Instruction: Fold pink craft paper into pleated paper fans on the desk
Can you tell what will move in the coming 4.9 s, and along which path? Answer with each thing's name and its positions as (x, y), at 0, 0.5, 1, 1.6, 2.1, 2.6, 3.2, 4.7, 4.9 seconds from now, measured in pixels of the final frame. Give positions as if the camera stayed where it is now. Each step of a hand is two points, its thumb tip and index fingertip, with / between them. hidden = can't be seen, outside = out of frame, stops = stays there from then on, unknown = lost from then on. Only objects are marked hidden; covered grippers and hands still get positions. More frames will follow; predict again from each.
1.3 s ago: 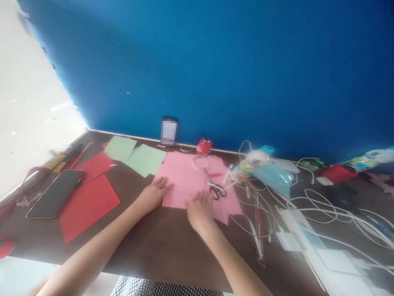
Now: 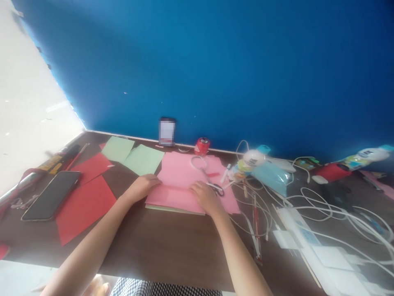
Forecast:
layered pink, red and green craft paper: (176, 197) (176, 196) (174, 199) (175, 199) (178, 176) (176, 182) stops
left hand: (158, 183)/(162, 185) (153, 185)/(159, 186) (156, 190)/(156, 193) (163, 188)/(164, 188) (158, 183)/(166, 181) (160, 185)/(164, 188) (160, 180)/(162, 183) (160, 190)/(170, 184) (160, 187)/(166, 185)
right hand: (192, 189)/(190, 191) (195, 190)/(192, 194) (193, 195)/(190, 198) (188, 190)/(190, 191) (192, 188)/(187, 189) (184, 192)/(183, 194) (192, 185)/(192, 190) (192, 199)/(189, 197) (192, 192)/(188, 194)

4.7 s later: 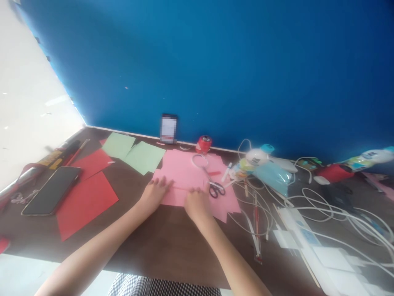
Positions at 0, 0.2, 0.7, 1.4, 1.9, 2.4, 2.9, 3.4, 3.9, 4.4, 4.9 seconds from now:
layered pink, red and green craft paper: (178, 181) (178, 180) (178, 202) (175, 194) (177, 196) (177, 195) (177, 183) (176, 185) (177, 182) (176, 180) (176, 183)
left hand: (161, 187)/(171, 181) (161, 184)/(167, 183) (167, 187)/(166, 193) (161, 184)/(166, 185) (153, 191)/(159, 195) (164, 188)/(165, 186) (162, 184)/(166, 187) (162, 183)/(166, 186) (162, 177)/(162, 180) (163, 176)/(164, 176) (163, 179)/(165, 181)
right hand: (193, 197)/(190, 195) (193, 190)/(189, 191) (190, 193)/(187, 192) (188, 190)/(189, 192) (198, 198)/(191, 200) (189, 193)/(189, 192) (191, 188)/(190, 193) (185, 190)/(186, 193) (190, 182)/(191, 187) (188, 182)/(191, 184) (182, 187)/(184, 185)

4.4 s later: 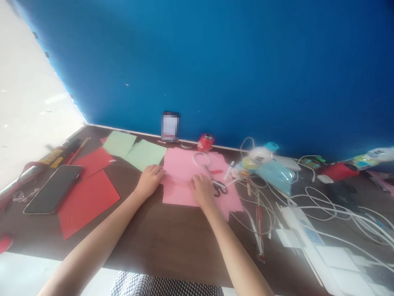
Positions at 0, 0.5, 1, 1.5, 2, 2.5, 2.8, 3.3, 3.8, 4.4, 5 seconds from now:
layered pink, red and green craft paper: (178, 178) (178, 182) (178, 187) (181, 182) (180, 182) (180, 182) (180, 184) (179, 183) (177, 187) (177, 182) (178, 183)
left hand: (164, 175)/(165, 175) (164, 178)/(167, 180) (168, 182)/(162, 185) (164, 180)/(171, 178) (162, 178)/(170, 177) (160, 177)/(172, 173) (158, 178)/(175, 172) (164, 181)/(169, 183) (167, 186)/(170, 187) (167, 179)/(168, 180) (166, 181)/(168, 181)
right hand: (190, 181)/(193, 182) (184, 185)/(186, 184) (187, 187)/(188, 190) (189, 187)/(188, 179) (189, 184)/(189, 185) (186, 186)/(186, 186) (188, 185)/(187, 190) (190, 186)/(187, 188) (186, 190)/(185, 193) (186, 182)/(189, 186) (187, 187)/(190, 188)

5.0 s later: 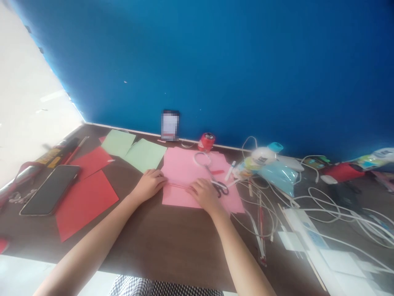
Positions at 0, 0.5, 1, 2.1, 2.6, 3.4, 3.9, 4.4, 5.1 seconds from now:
left hand: (166, 182)/(168, 182) (164, 180)/(164, 185) (166, 184)/(166, 186) (155, 181)/(164, 184) (155, 184)/(164, 182) (173, 184)/(172, 174) (175, 187)/(174, 188) (179, 191)/(177, 190) (171, 183)/(173, 188)
right hand: (188, 188)/(191, 189) (190, 187)/(191, 190) (191, 188)/(192, 191) (200, 189)/(193, 192) (193, 191)/(193, 193) (181, 193)/(182, 192) (179, 194)/(182, 200) (174, 199)/(178, 203) (182, 191)/(182, 191)

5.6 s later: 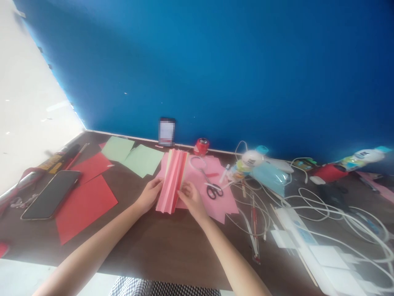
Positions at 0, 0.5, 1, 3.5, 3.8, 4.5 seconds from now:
layered pink, red and green craft paper: (172, 182) (176, 186) (182, 185) (164, 200) (166, 198) (166, 196)
left hand: (166, 180)/(168, 183) (171, 187)/(174, 187) (174, 198)/(175, 191) unknown
right hand: (179, 190)/(182, 183) (179, 190)/(177, 192) (183, 192)/(182, 187) (183, 202)/(178, 198) (184, 202)/(180, 199) (184, 200)/(179, 192)

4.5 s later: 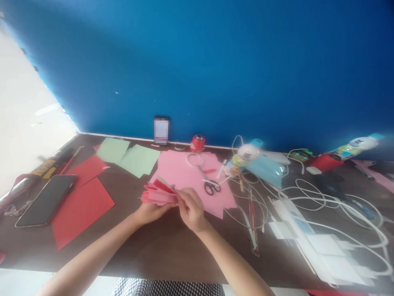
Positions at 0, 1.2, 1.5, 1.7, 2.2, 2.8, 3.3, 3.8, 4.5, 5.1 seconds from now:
layered pink, red and green craft paper: (162, 195) (172, 189) (171, 192) (170, 192) (169, 194) (167, 193) (166, 196) (166, 197) (166, 199) (173, 189)
left hand: (172, 204)/(176, 195) (167, 186)/(172, 186) (168, 189)/(172, 189) (168, 188)/(169, 190) (168, 190)/(170, 186) (166, 193)/(171, 189) (166, 198)/(170, 189) unknown
right hand: (180, 198)/(174, 190) (180, 189)/(179, 185) (178, 190)/(174, 190) (176, 191)/(173, 191) (174, 194)/(171, 193) (176, 194)/(173, 191) (174, 198)/(172, 198) (175, 198)/(173, 200) (171, 195)/(173, 196) (180, 191)/(180, 192)

